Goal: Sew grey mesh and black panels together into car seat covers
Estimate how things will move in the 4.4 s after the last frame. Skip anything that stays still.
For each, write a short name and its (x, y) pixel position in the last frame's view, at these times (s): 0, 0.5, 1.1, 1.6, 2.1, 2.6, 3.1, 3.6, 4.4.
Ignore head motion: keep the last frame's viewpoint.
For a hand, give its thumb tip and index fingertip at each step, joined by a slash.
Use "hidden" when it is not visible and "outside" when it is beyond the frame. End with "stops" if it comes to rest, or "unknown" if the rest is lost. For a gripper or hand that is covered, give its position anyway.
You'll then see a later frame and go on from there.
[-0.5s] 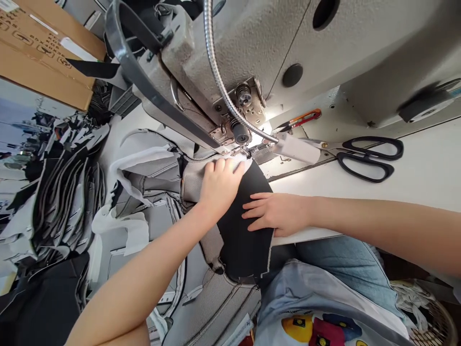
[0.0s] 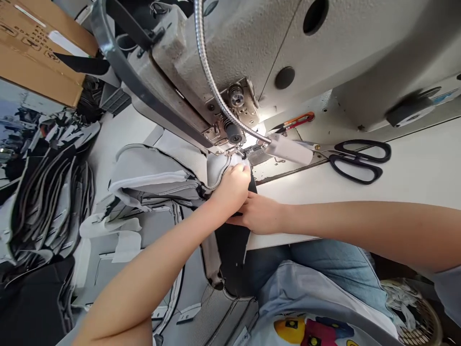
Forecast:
grey mesh and black seat cover: (173, 240) (167, 242) (150, 256) (156, 255) (160, 250) (168, 240) (176, 240) (173, 232) (176, 225)
right hand: (240, 221)/(225, 222) (243, 212)/(228, 210) (241, 223)/(229, 225) (252, 222)/(242, 219) (212, 193)/(204, 190) (247, 192)/(238, 192) (249, 232)/(243, 228) (248, 230)/(250, 226) (249, 206)/(248, 197)

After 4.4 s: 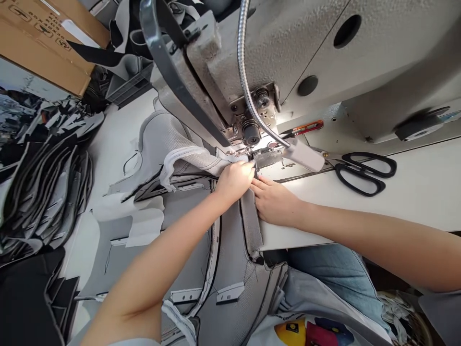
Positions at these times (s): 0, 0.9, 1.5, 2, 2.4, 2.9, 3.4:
left hand: (250, 169)/(252, 169) (245, 171)/(250, 170) (248, 171)/(252, 170) (246, 168)/(249, 170) (246, 171)/(249, 167) (245, 168)/(250, 172) (243, 160)/(247, 166)
right hand: (254, 207)/(252, 199) (250, 252)/(249, 267) (262, 182)/(254, 175) (263, 177)/(255, 170) (262, 177)/(255, 168) stops

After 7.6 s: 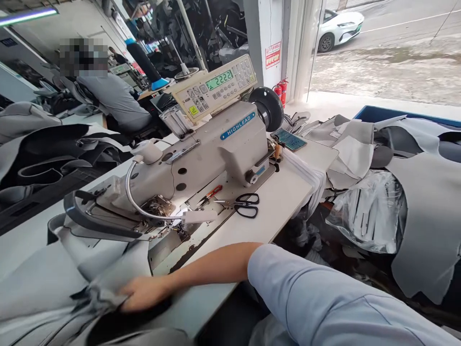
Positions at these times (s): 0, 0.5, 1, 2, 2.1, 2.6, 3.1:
black and grey seat cover with long flaps: hidden (94, 334) outside outside (98, 342) (88, 339) outside

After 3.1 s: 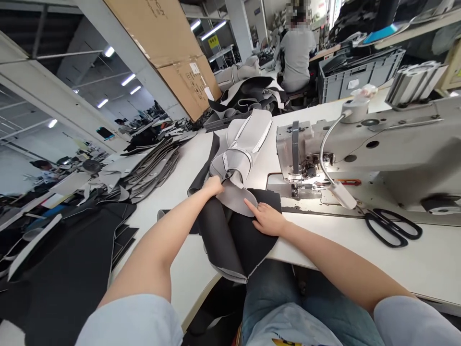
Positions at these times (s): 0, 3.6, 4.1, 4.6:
black and grey seat cover with long flaps: (230, 197) (235, 207) (229, 200) (228, 204)
left hand: (222, 192)/(220, 185) (233, 222)/(232, 193) (226, 193)/(233, 183) (254, 209)/(257, 205)
right hand: (254, 221)/(245, 200) (254, 188)/(261, 196) (250, 206)/(240, 197) (256, 204)/(252, 191)

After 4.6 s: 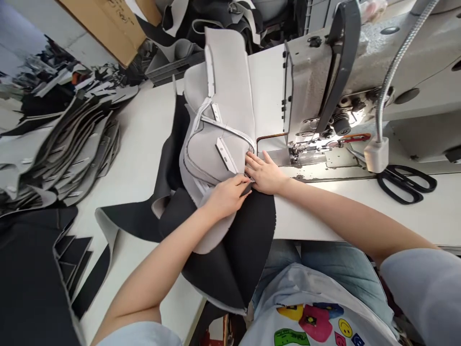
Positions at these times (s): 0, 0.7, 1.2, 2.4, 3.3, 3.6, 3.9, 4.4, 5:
black and grey seat cover with long flaps: (212, 187) (232, 176) (239, 177) (238, 170) (240, 170) (239, 172) (240, 171) (239, 168) (241, 159)
left hand: (249, 189)/(252, 183) (275, 175)/(280, 167) (289, 172)/(288, 165) (294, 171)/(294, 167) (292, 173)/(297, 158) (290, 176)/(297, 161) (291, 175)/(297, 161) (281, 185)/(290, 168) (288, 183)/(295, 159)
right hand: (249, 180)/(241, 164) (279, 200)/(269, 195) (293, 185)/(286, 178) (294, 196)/(285, 191) (299, 201)/(291, 197) (293, 207)/(290, 206) (294, 207)/(291, 207) (281, 222)/(267, 208) (272, 233)/(265, 204)

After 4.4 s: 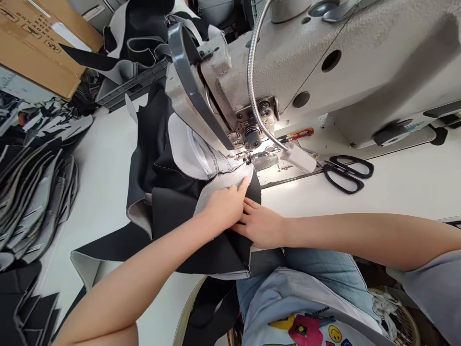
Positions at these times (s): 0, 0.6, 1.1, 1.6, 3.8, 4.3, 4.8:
black and grey seat cover with long flaps: (187, 192) (185, 183) (186, 179) (185, 177) (182, 194) (183, 206) (187, 204)
left hand: (236, 199)/(246, 177) (243, 195)/(249, 168) (244, 198)/(249, 169) (245, 188)/(249, 165) (209, 275)/(219, 269) (254, 196)/(256, 194) (238, 179)/(241, 175)
right hand: (243, 237)/(227, 225) (233, 252)/(224, 222) (236, 234)/(229, 217) (246, 221)/(238, 210) (239, 244)/(234, 244) (246, 207)/(245, 201) (252, 212)/(243, 205)

